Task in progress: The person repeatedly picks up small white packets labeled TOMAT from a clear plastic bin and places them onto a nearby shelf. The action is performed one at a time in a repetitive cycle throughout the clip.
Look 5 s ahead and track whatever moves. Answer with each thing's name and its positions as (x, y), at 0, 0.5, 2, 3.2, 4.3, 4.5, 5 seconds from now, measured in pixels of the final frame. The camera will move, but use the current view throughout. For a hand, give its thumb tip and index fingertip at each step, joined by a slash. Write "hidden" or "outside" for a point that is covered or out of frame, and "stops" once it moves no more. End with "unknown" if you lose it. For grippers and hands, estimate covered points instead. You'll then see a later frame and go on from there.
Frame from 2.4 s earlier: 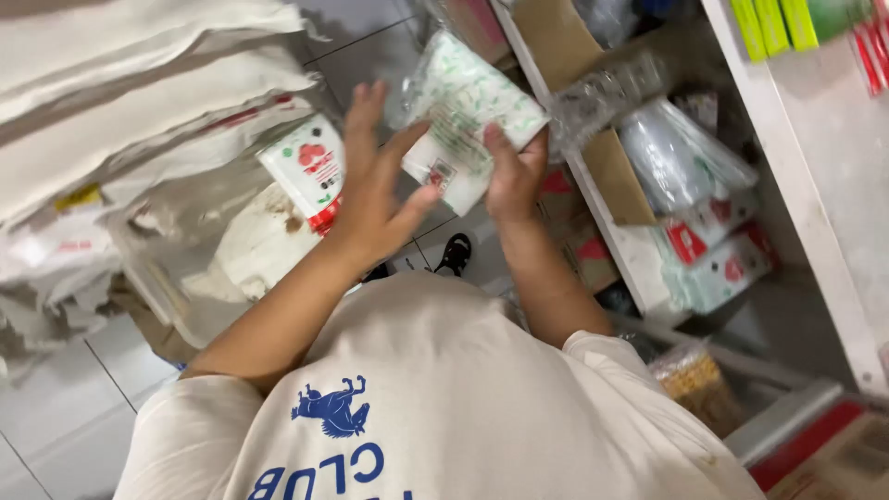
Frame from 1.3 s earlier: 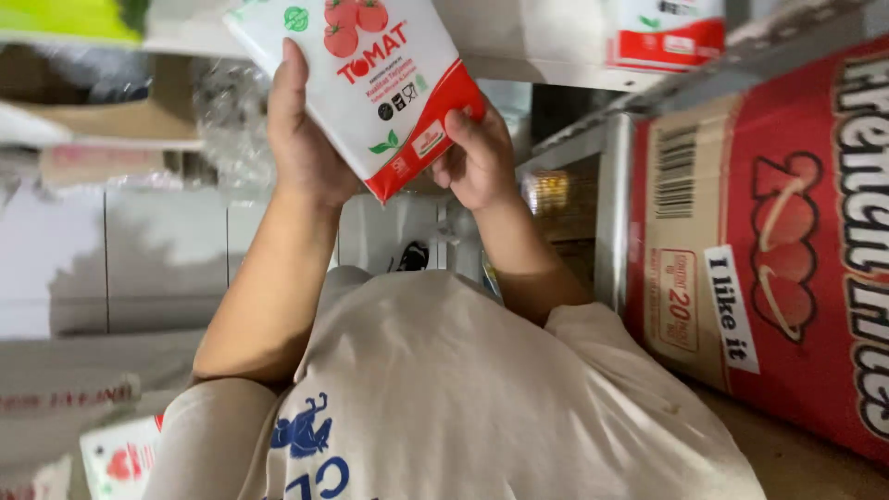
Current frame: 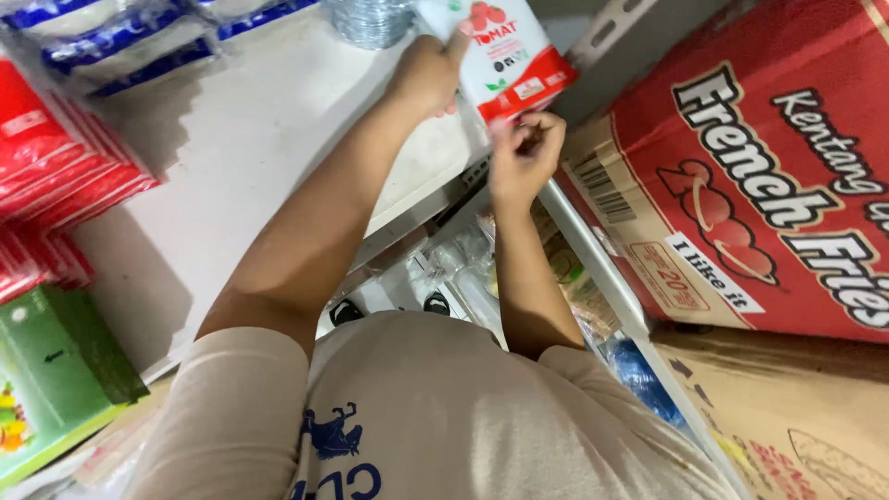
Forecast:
left hand: (473, 23)/(454, 71) (473, 72)/(450, 126) outside outside outside outside outside
right hand: (501, 112)/(524, 117) (488, 134)/(515, 103) outside outside outside outside outside

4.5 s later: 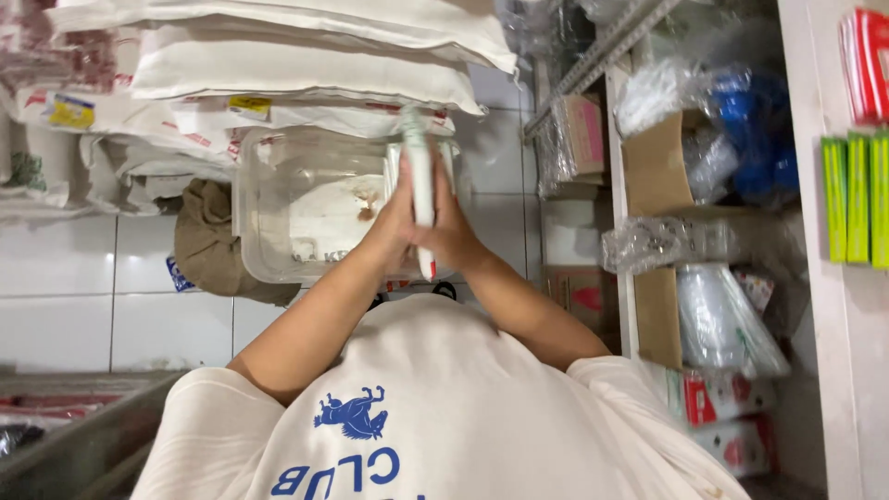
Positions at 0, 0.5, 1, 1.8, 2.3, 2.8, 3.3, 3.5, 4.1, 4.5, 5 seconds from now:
white and red TOMAT packet: (420, 187) (499, 190) (627, 270) (825, 367) outside outside outside outside outside outside hidden
left hand: (405, 172)/(421, 155) (563, 290)/(586, 209) (572, 223)/(582, 194) (822, 317)/(822, 306) outside outside outside outside outside (752, 344)/(775, 318) (639, 289)/(659, 272)
right hand: (404, 231)/(426, 142) (571, 232)/(530, 166) (653, 314)/(620, 248) (799, 418)/(789, 393) outside outside outside outside outside (820, 465)/(827, 457) (693, 368)/(703, 354)

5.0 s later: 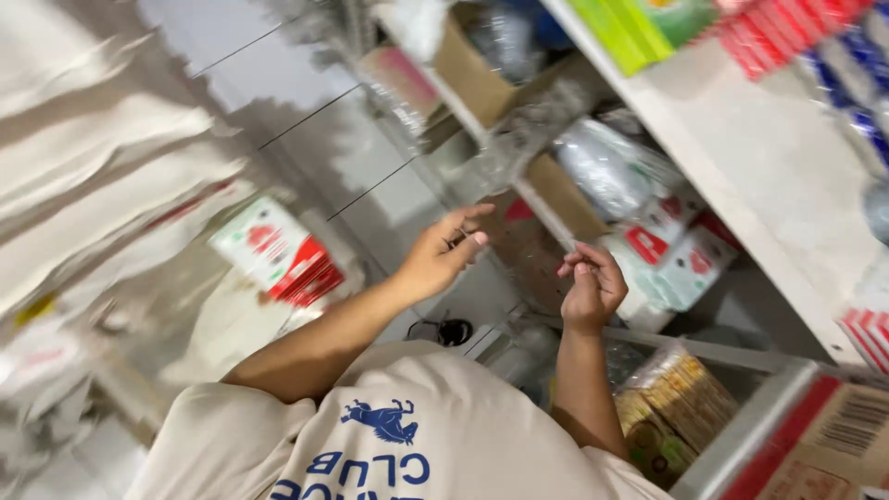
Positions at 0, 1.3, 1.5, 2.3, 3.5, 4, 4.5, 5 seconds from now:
white and red TOMAT packet: (268, 247) (278, 245) (285, 257) (155, 327) (178, 326) (362, 187) (547, 162) (631, 192)
left hand: (482, 240)/(490, 210) (261, 277)/(251, 275) (269, 285)/(261, 287) (45, 368)/(135, 286) (71, 343)/(163, 281) (441, 335)/(436, 236) (573, 193)/(579, 117) (653, 175)/(650, 157)
right hand: (582, 264)/(582, 245) (296, 254)/(295, 227) (300, 251)/(300, 237) (177, 317)/(126, 283) (182, 338)/(183, 257) (419, 212)/(340, 171) (609, 198)/(556, 127) (616, 233)/(672, 182)

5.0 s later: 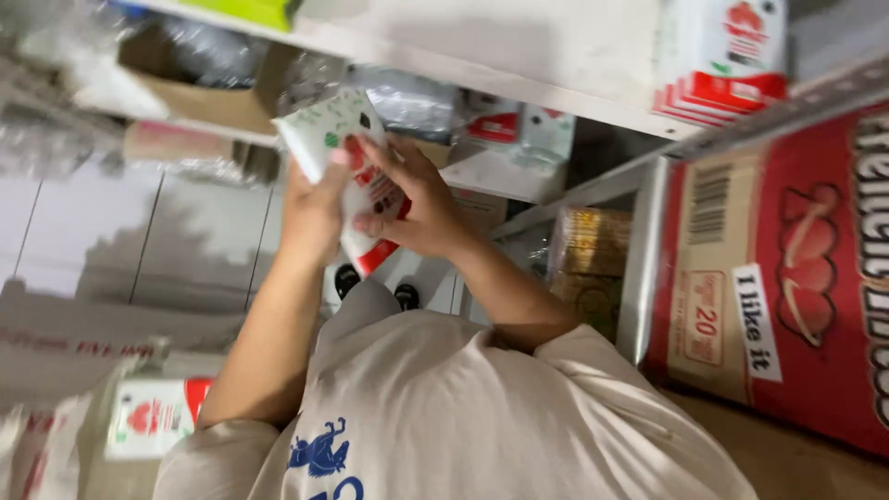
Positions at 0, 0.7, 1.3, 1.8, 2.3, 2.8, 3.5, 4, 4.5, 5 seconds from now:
white and red TOMAT packet: (347, 178) (699, 60) (763, 42) (750, 44) (742, 44) stops
white and red TOMAT packet: (156, 418) (156, 418) (156, 418) (156, 418) (156, 418) (156, 418) (156, 418) (160, 418) (129, 493) outside
left hand: (341, 155)/(339, 127) (655, 1)/outside outside outside (628, 53)/(625, 7) (351, 225)/(365, 215) (172, 412)/(188, 394) (176, 442)/(177, 440) outside outside
right hand: (362, 230)/(367, 145) (719, 131)/(718, 105) (801, 78)/(782, 71) (697, 82)/(735, 79) (644, 133)/(726, 117) (469, 187)/(476, 161) (229, 359)/(219, 352) (191, 412)/(168, 380) (158, 459)/(149, 445) outside

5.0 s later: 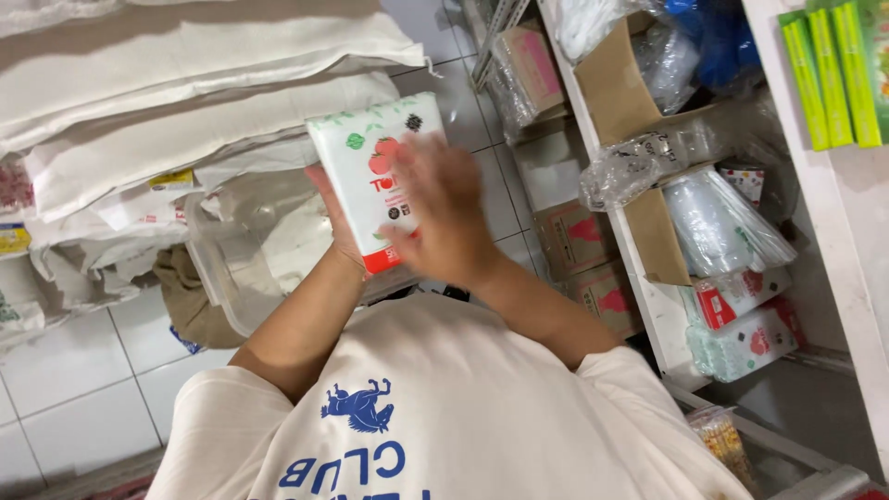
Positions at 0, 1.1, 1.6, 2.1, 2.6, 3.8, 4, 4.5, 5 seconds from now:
white and red TOMAT packet: (385, 181) (493, 146) (642, 198) (701, 222) outside outside outside outside outside
left hand: (299, 168)/(380, 130) (590, 255)/(609, 161) (538, 160)/(534, 110) (703, 198)/(707, 185) outside outside outside outside (682, 253)/(673, 247)
right hand: (379, 232)/(394, 160) (557, 180)/(492, 121) (679, 258)/(633, 166) (706, 276)/(710, 248) (865, 388)/(851, 356) outside outside outside (707, 259)/(707, 247)

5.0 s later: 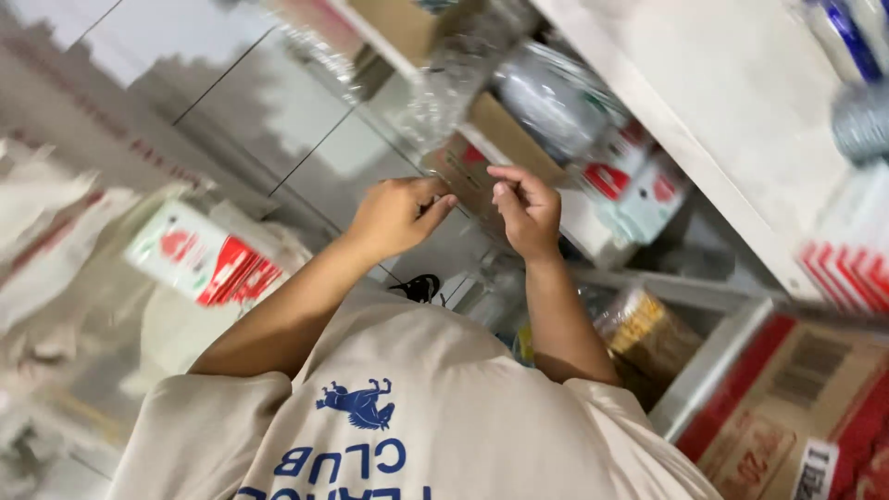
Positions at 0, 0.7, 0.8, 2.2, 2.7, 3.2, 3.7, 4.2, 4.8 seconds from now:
white and red TOMAT packet: (187, 253) (185, 254) (195, 249) (207, 299) (326, 178) (503, 149) (613, 145) (819, 185) outside
left hand: (453, 202)/(448, 197) (173, 295)/(152, 293) (182, 290)/(155, 290) (68, 334)/(152, 251) (278, 240)/(288, 163) (548, 206)/(569, 117) (719, 298)/(780, 188) (882, 181)/outside outside
right hand: (498, 185)/(493, 170) (227, 261)/(221, 244) (213, 262)/(211, 230) (150, 370)/(117, 283) (307, 261)/(316, 159) (574, 204)/(532, 112) (709, 230)/(677, 118) (763, 219)/outside outside

